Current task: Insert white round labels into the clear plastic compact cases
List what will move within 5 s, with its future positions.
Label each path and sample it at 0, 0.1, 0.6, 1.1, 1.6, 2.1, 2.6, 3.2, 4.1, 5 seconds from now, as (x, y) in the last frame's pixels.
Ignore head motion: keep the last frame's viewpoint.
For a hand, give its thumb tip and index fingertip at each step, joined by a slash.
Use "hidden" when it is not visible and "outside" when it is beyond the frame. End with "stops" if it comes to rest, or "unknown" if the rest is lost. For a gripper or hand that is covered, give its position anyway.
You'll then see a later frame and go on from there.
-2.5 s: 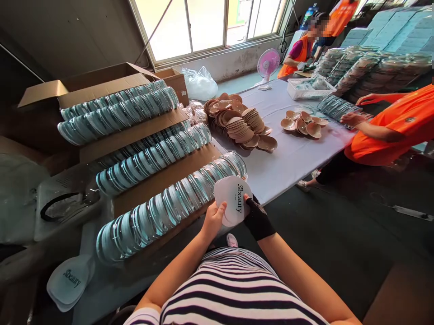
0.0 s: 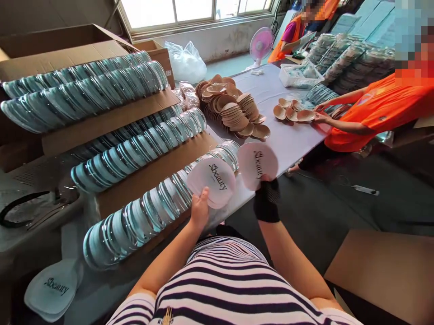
stack of white round labels: (212, 182) (201, 170) (225, 128) (220, 129) (223, 130) (215, 134) (204, 137) (208, 141) (209, 141) (192, 147)
white round label: (258, 165) (268, 160) (250, 157) (239, 155) hidden hidden hidden hidden hidden hidden
white round label: hidden hidden hidden hidden hidden (224, 131) (252, 172) (233, 167) hidden hidden
left hand: (206, 185)/(207, 187) (199, 174)/(199, 174) (220, 132)/(219, 127) (217, 134)/(217, 132) (220, 135)/(219, 132) (219, 139)/(217, 139) (201, 143)/(198, 140) (205, 146)/(203, 142) (208, 147)/(205, 143) (192, 153)/(188, 151)
right hand: (261, 175)/(258, 174) (277, 168)/(274, 169) (259, 155)/(256, 157) (244, 153)/(244, 153) (236, 160)/(235, 165) (234, 137)/(235, 125) (265, 168)/(266, 170) (238, 164)/(239, 164) (234, 146)/(233, 147) (241, 181)/(242, 182)

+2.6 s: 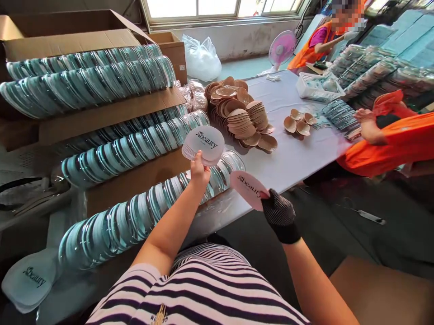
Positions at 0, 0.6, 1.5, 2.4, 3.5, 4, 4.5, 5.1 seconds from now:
stack of white round labels: (203, 145) (207, 150) (209, 150) (190, 154) (193, 156) (189, 160) (167, 167) (175, 166)
white round label: (250, 190) (231, 180) hidden hidden hidden hidden hidden hidden
white round label: hidden hidden hidden hidden hidden (197, 157) (227, 168) (207, 191)
left hand: (200, 152)/(197, 147) (204, 155)/(202, 150) (207, 156)/(204, 151) (188, 160)/(185, 157) (190, 162)/(187, 157) (193, 163)/(189, 159) (167, 172)/(164, 167) (174, 170)/(172, 164)
right hand: (265, 189)/(265, 190) (236, 178)/(238, 177) (234, 159)/(233, 159) (237, 199)/(238, 199) unknown

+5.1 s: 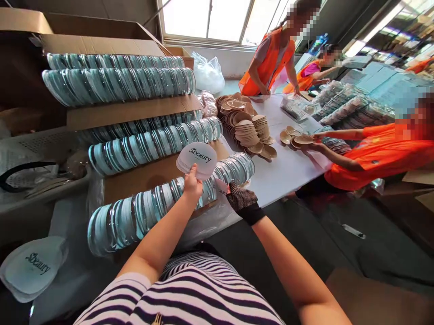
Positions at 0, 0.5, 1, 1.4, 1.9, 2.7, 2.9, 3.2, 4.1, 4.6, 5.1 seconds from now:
stack of white round labels: (197, 161) (195, 159) (197, 160) (189, 168) (180, 161) (182, 164) (180, 163) (183, 163) (175, 175) (166, 166) (169, 170)
white round label: hidden hidden hidden (198, 166) (221, 204) hidden hidden hidden hidden hidden hidden
white round label: hidden hidden hidden hidden hidden hidden hidden hidden (217, 171) (197, 199) (196, 199)
left hand: (195, 164)/(193, 159) (192, 163)/(192, 158) (195, 163)/(193, 159) (196, 171)/(193, 169) (176, 165)/(173, 159) (179, 167)/(176, 160) (178, 167)/(176, 160) (179, 167)/(176, 160) (172, 177)/(168, 173) (165, 171)/(161, 166) (166, 173)/(162, 167)
right hand: (226, 186)/(229, 186) (223, 187)/(223, 189) (217, 189)/(216, 193) (208, 173)/(209, 162) (232, 209)/(232, 209) (207, 195)/(208, 196) (208, 198)/(207, 201) (203, 195)/(197, 200) (219, 182)/(222, 176) (207, 208)/(210, 205) (199, 203)/(203, 201)

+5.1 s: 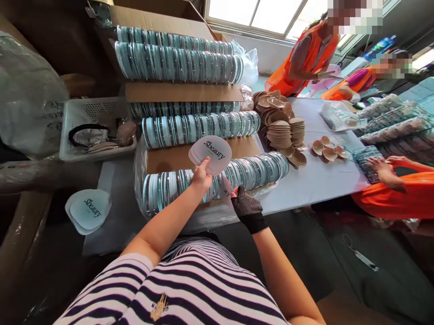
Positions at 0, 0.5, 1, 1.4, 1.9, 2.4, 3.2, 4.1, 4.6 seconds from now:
stack of white round labels: (210, 154) (211, 155) (207, 154) (210, 155) (212, 161) (194, 152) (187, 158) (192, 156) (195, 155)
white round label: hidden hidden hidden hidden (220, 159) (240, 186) (219, 202) hidden hidden
left hand: (208, 157)/(204, 151) (209, 158)/(205, 151) (206, 158)/(201, 151) (209, 158)/(203, 152) (215, 164)/(210, 160) (195, 152)/(189, 147) (191, 157)/(191, 154) (193, 158)/(191, 152) (197, 159)/(193, 155)
right hand: (231, 191)/(233, 191) (223, 190)/(221, 193) (220, 182)/(215, 186) (226, 181)/(220, 186) (236, 169)/(240, 157) (252, 193)/(251, 191) (229, 206)/(226, 199) (211, 194)/(210, 195) unknown

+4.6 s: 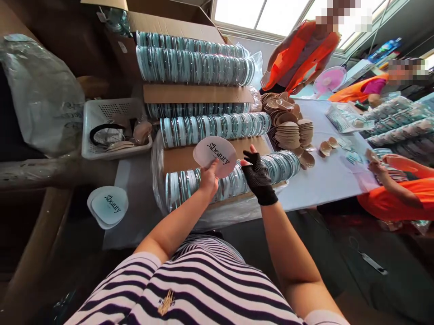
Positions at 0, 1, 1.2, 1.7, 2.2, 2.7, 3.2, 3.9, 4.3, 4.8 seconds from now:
stack of white round labels: (214, 156) (191, 156) (202, 154) (197, 156) (193, 158) (196, 164) (185, 161) (177, 158) stops
white round label: (218, 155) (215, 202) (222, 196) (217, 192) hidden hidden hidden hidden hidden hidden
white round label: hidden hidden hidden hidden hidden (201, 163) (231, 160) (199, 198) (199, 188) hidden
left hand: (217, 160)/(212, 156) (197, 155)/(193, 153) (198, 155)/(197, 155) (196, 156)/(196, 156) (194, 158)/(190, 155) (200, 164)/(194, 161) (187, 161)/(184, 158) (177, 156)/(174, 153) stops

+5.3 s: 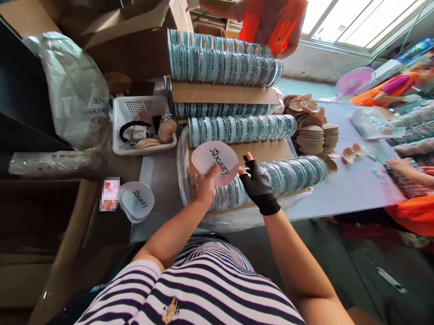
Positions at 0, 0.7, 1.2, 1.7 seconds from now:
stack of white round labels: (214, 163) (199, 157) (196, 156) (195, 158)
white round label: (218, 162) (232, 219) hidden hidden
left hand: (218, 165)/(212, 162) (196, 155)/(193, 153) stops
right hand: (239, 173)/(242, 160) (243, 217)/(242, 209) (213, 205)/(215, 204) (211, 205)/(211, 206)

